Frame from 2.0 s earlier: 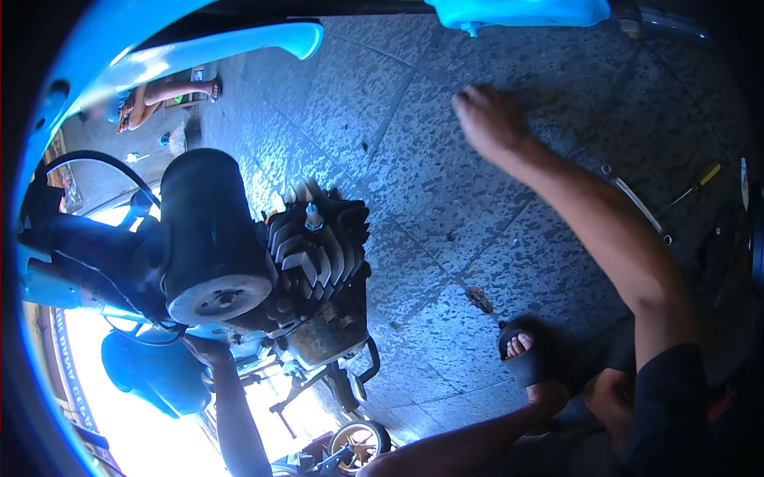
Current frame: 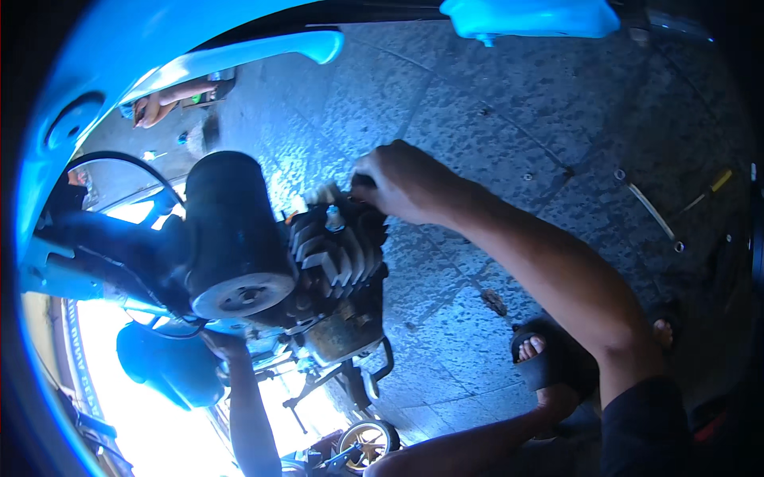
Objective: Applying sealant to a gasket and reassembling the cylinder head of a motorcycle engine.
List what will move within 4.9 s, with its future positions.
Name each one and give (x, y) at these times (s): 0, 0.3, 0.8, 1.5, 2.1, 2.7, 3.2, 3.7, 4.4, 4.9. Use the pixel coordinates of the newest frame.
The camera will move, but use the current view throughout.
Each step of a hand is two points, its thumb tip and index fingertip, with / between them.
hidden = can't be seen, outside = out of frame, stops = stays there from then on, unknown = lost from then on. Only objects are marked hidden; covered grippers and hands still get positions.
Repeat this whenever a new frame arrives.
small metal nut: (526, 176) (526, 176) (526, 176) (526, 176) (526, 176) (526, 176) (526, 176) (526, 176) (526, 176) (449, 197)
left hand: (212, 323)/(205, 313) (216, 322)/(212, 308) (221, 313)/(212, 308) (209, 321)/(209, 308) (211, 322)/(208, 307) (222, 309)/(213, 309) (225, 309)/(210, 309) (224, 311)/(208, 309) (224, 317)/(207, 314) (219, 319)/(216, 311)
right hand: (357, 192)/(365, 184) (361, 186)/(378, 186) (363, 184)/(378, 183) (361, 183)/(379, 185) (360, 188)/(388, 191) (360, 184)/(383, 186) (364, 191)/(386, 189) (367, 166)/(387, 168) (564, 160)/(560, 153) (539, 175)/(540, 175)

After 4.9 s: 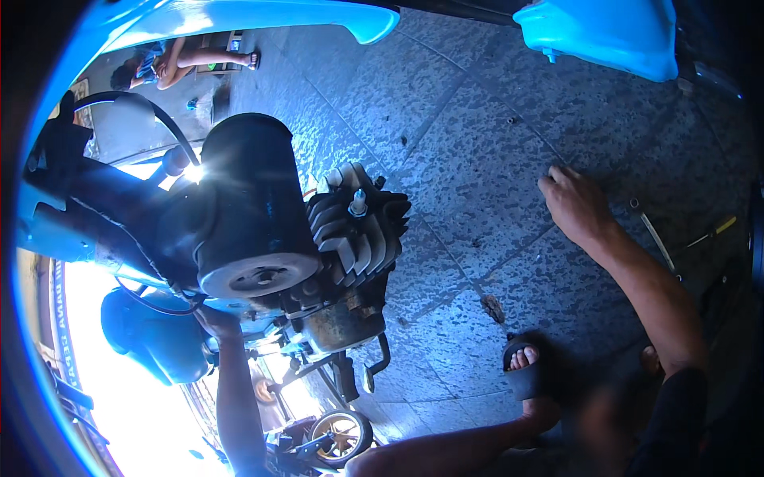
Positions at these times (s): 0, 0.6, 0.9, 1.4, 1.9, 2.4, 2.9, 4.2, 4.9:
small metal nut: (483, 200) (350, 222) hidden hidden hidden hidden hidden hidden hidden
left hand: (205, 297)/(203, 288) (206, 284)/(211, 271) (206, 275)/(224, 271) (196, 257)/(225, 255) (197, 259)/(228, 257) (196, 282)/(221, 261) (199, 268)/(230, 264) (200, 275)/(219, 265) (200, 272)/(223, 267)
right hand: (552, 189)/(553, 189) (363, 226)/(369, 218) (368, 221)/(373, 208) (371, 193)/(380, 177) (370, 178)/(386, 161) (378, 169)/(392, 155) (370, 179)/(385, 162) (360, 216)/(373, 206) (354, 217)/(367, 203)

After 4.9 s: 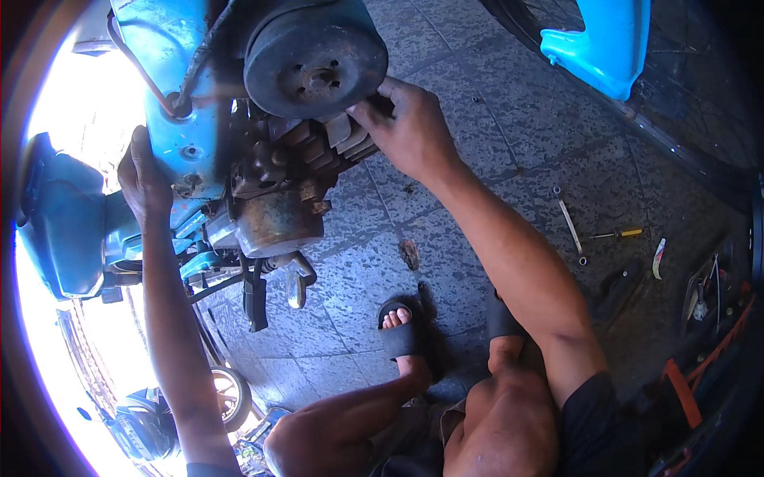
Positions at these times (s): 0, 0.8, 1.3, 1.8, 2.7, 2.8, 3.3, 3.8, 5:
small metal nut: (475, 99) (475, 99) (475, 99) (439, 86) (340, 65) (333, 69) (329, 72) (331, 73) (335, 73)
left hand: (136, 130)/(156, 139) (137, 136)/(159, 146) (137, 134)/(160, 145) (134, 135)/(159, 141) (125, 140)/(146, 139) (125, 140)/(146, 140) (124, 145)/(139, 138) (125, 139)/(148, 133) (127, 135)/(153, 138)
right hand: (350, 106)/(359, 101) (350, 111)/(360, 111) (351, 109)/(361, 109) (459, 98)/(462, 96) (345, 58)/(350, 54) (338, 65)/(346, 61) (343, 74)/(345, 72) (348, 80)/(347, 76) (349, 76)/(357, 72)

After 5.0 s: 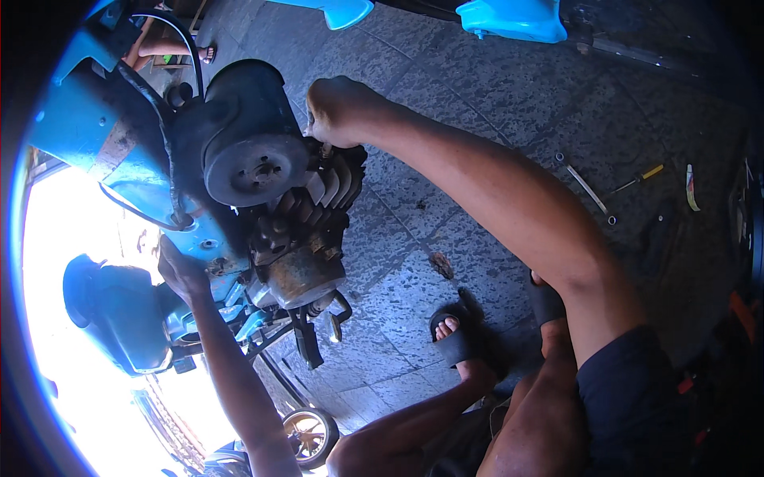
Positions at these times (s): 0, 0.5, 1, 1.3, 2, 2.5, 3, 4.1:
right hand: (318, 130)/(324, 123) (320, 131)/(326, 123) (305, 133)/(328, 123) (306, 132)/(328, 120) (317, 134)/(321, 125) (313, 131)/(332, 125) (302, 136)/(323, 135) (302, 136)/(322, 125)

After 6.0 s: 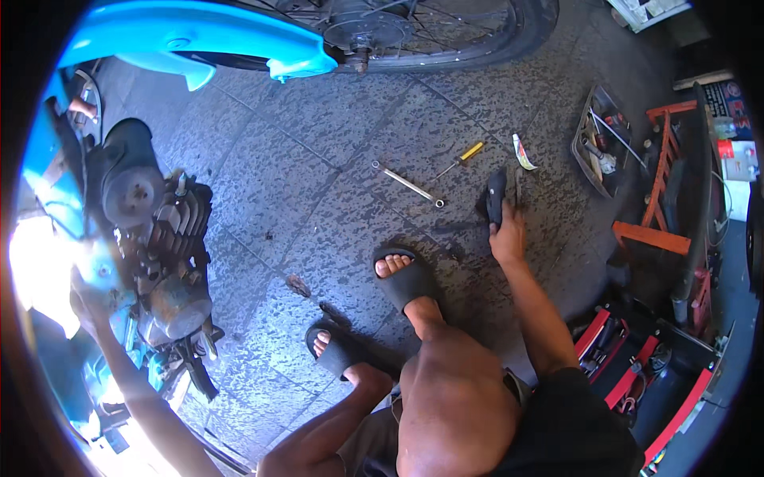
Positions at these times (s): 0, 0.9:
silver ring wrench: (408, 184) (391, 168)
right hand: (493, 218)/(508, 204) (398, 183)/(402, 177)

